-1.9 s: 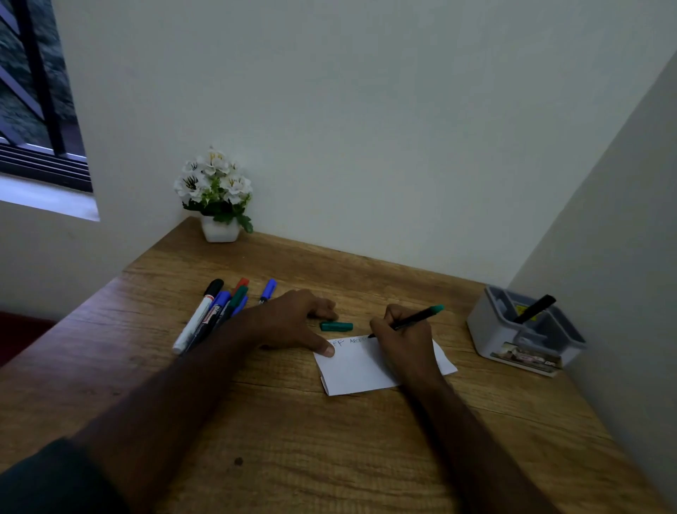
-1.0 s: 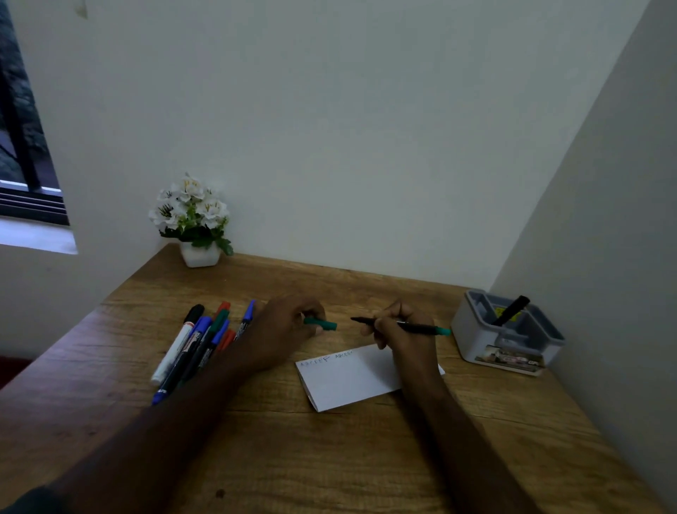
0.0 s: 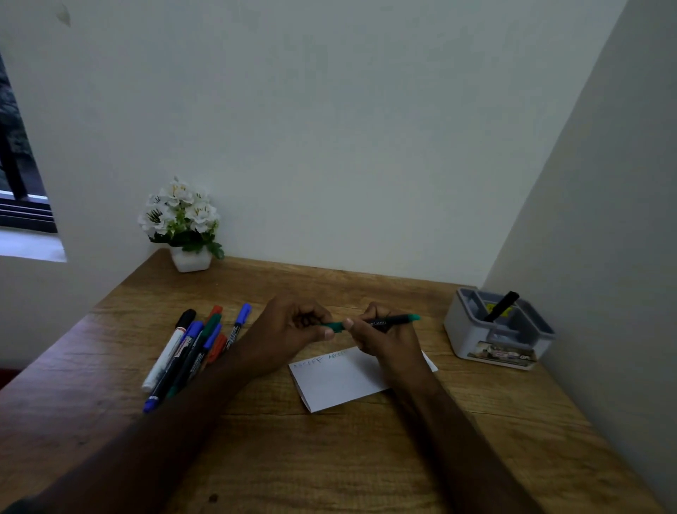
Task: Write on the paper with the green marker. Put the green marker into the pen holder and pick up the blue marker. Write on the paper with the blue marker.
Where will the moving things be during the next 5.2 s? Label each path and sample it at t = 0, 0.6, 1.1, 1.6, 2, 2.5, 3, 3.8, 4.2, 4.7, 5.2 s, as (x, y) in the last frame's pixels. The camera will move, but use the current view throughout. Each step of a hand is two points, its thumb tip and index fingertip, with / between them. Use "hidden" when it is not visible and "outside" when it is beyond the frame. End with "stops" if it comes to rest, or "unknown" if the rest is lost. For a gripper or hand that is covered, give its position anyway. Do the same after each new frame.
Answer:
green marker: (377, 322) (454, 236) (518, 296) (503, 306) (491, 312) stops
green marker cap: (333, 327) (437, 271) (538, 272) hidden hidden hidden hidden hidden hidden hidden hidden
blue marker: (236, 327) (236, 327) (236, 327) (236, 327) (238, 320) (241, 311) (299, 301) (392, 292) (405, 327) (398, 335) (392, 337)
blue marker cap: (243, 314) (243, 314) (243, 314) (243, 314) (244, 310) (245, 306) (289, 296) (328, 335) stops
left hand: (331, 330)/(336, 324) (371, 311)/(364, 302) (449, 299)/(441, 299) (431, 308)/(421, 307) (290, 305)/(275, 312) (202, 320)/(196, 329) (273, 293)/(281, 281) (320, 327)/(321, 327) (342, 382)/(343, 328) (340, 384)/(341, 339) (343, 384)/(345, 345)
right hand: (346, 322)/(355, 331) (431, 277)/(427, 264) (525, 283)/(523, 280) (478, 286)/(484, 281) (316, 300)/(319, 305) (236, 326)/(236, 331) (293, 301)/(296, 302) (392, 308)/(364, 291) (382, 302)/(366, 317) (366, 343)/(372, 352) (361, 343)/(369, 353)

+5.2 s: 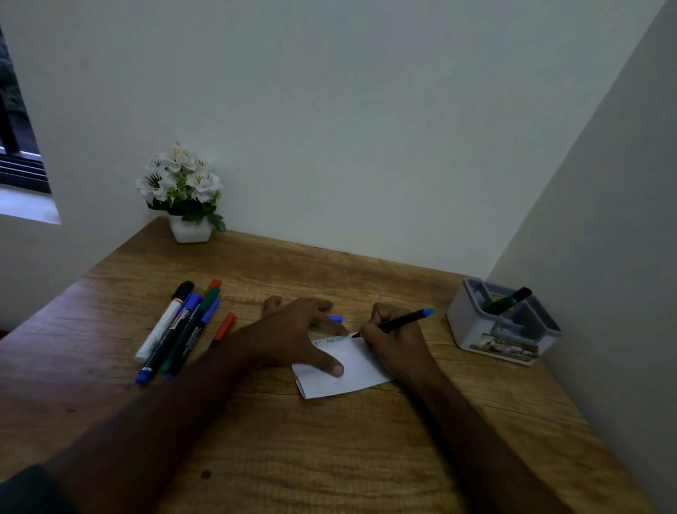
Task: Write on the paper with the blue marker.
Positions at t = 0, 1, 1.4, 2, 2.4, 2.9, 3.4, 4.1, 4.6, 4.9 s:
right hand: (364, 326)/(372, 337) (363, 324)/(372, 336) (364, 324)/(374, 335) (368, 324)/(378, 336) (368, 323)/(379, 335) (369, 321)/(380, 332) (372, 319)/(381, 330) stops

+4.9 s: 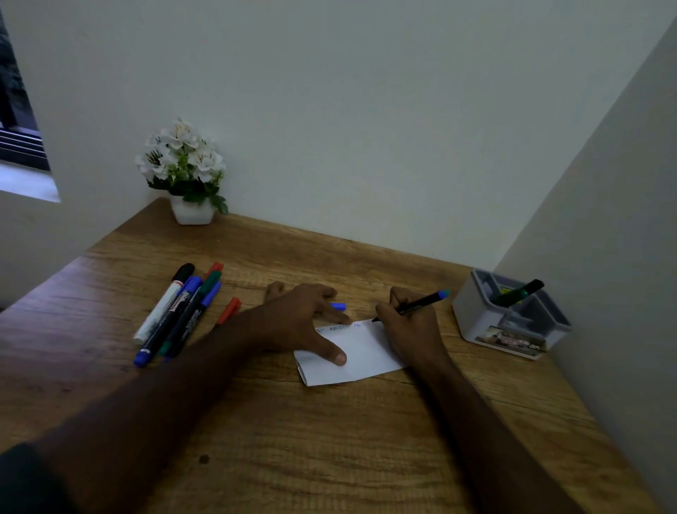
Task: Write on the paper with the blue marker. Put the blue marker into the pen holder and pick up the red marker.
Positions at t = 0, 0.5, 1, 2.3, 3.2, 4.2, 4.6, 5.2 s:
blue marker: (410, 306) (407, 307) (411, 309) (410, 296) (549, 270) (500, 294) stops
blue marker cap: (337, 306) (337, 306) (333, 305) (369, 302) (572, 252) (501, 292) stops
red marker: (222, 320) (222, 320) (222, 320) (222, 320) (222, 320) (222, 320) (177, 346) (250, 261)
red marker cap: (230, 311) (230, 311) (230, 311) (230, 311) (230, 311) (230, 311) (216, 297) (245, 243)
left hand: (347, 355)/(349, 317) (347, 354)/(349, 316) (333, 303)/(336, 292) (360, 297)/(367, 309) (465, 286)/(453, 286) (243, 263)/(241, 271) (188, 294)/(189, 288) (233, 246)/(244, 256)
right hand: (379, 307)/(388, 319) (377, 307)/(388, 319) (381, 303)/(383, 311) (377, 291)/(381, 303) (545, 264)/(548, 260) (271, 281)/(268, 284) (204, 297)/(211, 305) (262, 251)/(253, 260)

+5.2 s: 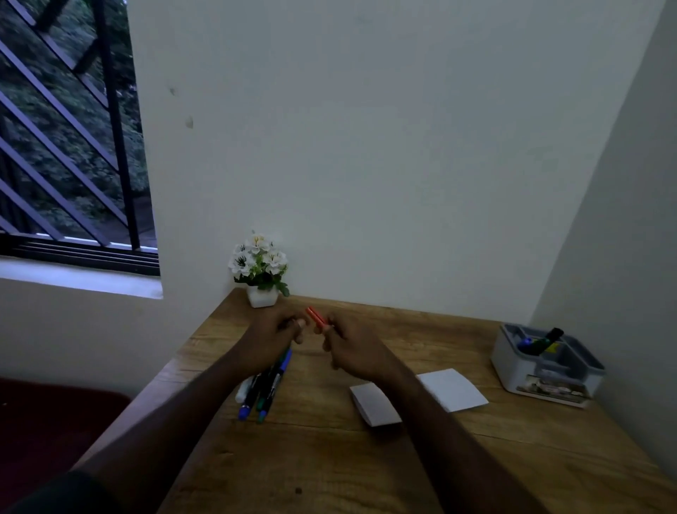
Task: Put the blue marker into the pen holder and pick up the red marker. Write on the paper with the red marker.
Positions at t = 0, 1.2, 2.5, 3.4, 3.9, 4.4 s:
red marker: (327, 330) (459, 364) stops
red marker cap: (316, 318) (403, 363) stops
left hand: (303, 321)/(312, 328) (412, 380)/(405, 355) (410, 412)/(413, 371) stops
right hand: (325, 323)/(318, 331) (434, 339)/(429, 359) (433, 369)/(438, 376) stops

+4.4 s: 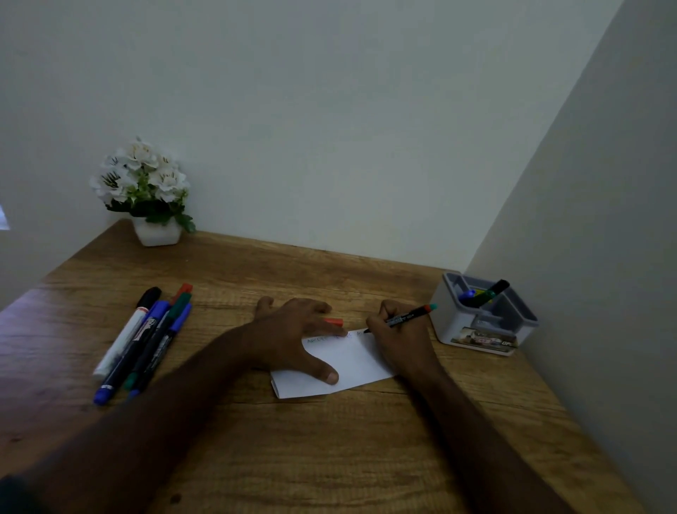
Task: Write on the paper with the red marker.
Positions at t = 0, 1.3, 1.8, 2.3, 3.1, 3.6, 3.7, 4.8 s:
red marker: (402, 319) (406, 317) (405, 316) (408, 315) (405, 319) (412, 314) (412, 314) (430, 286)
red marker cap: (332, 322) (332, 322) (332, 322) (332, 322) (330, 323) (333, 299) (334, 300) (395, 288)
left hand: (337, 373)/(345, 325) (337, 372)/(344, 324) (338, 372)/(345, 324) (337, 373)/(345, 326) (330, 316)/(329, 304) (330, 297)/(336, 292) (332, 297)/(338, 292) (364, 314)/(358, 298)
right hand: (371, 320)/(377, 330) (375, 318)/(382, 330) (375, 316)/(382, 327) (376, 313)/(386, 325) (376, 309)/(378, 317) (383, 306)/(381, 315) (382, 304)/(380, 314) (397, 282)/(390, 273)

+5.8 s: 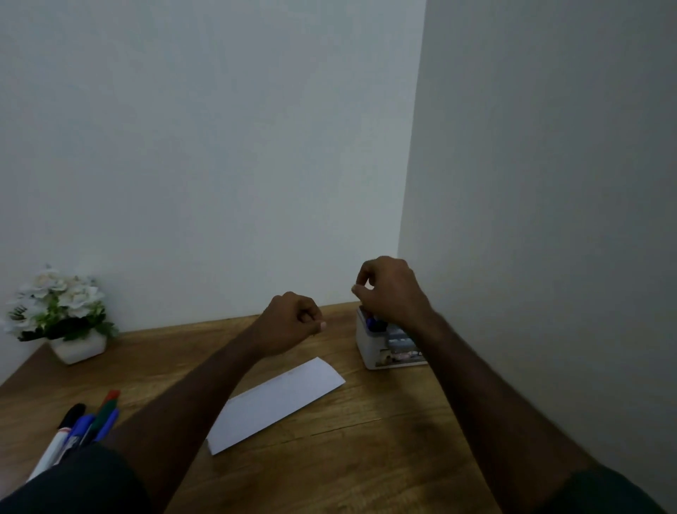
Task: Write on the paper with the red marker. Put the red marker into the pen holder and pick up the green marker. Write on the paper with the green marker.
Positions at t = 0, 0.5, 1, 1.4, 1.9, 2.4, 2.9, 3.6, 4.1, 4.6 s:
red marker cap: (346, 321) (368, 315) stops
green marker: (94, 456) (94, 456) (111, 452) (144, 443) (153, 375) (266, 367) (295, 378) (278, 378) (273, 384) (270, 385)
green marker cap: (105, 412) (108, 414) (111, 415) (114, 416) (113, 378) (214, 369) (230, 391) stops
blue marker: (100, 432) (100, 432) (72, 483) (105, 479) (66, 478) stops
left hand: (325, 325)/(321, 325) (121, 390)/(115, 402) (61, 446)/(58, 437) (62, 445)/(60, 436) (80, 398)/(83, 396) (196, 373)/(200, 377) (217, 393)/(221, 383) (217, 434)/(228, 390) (213, 411)/(230, 394) (215, 409)/(229, 393)
right hand: (354, 286)/(360, 284) (147, 408)/(146, 415) (92, 422)/(97, 421) (90, 438)/(116, 413) (114, 389)/(121, 393) (241, 373)/(220, 354) (240, 368)/(240, 394) (211, 406)/(221, 412) (214, 404)/(220, 414) (209, 406)/(217, 417)

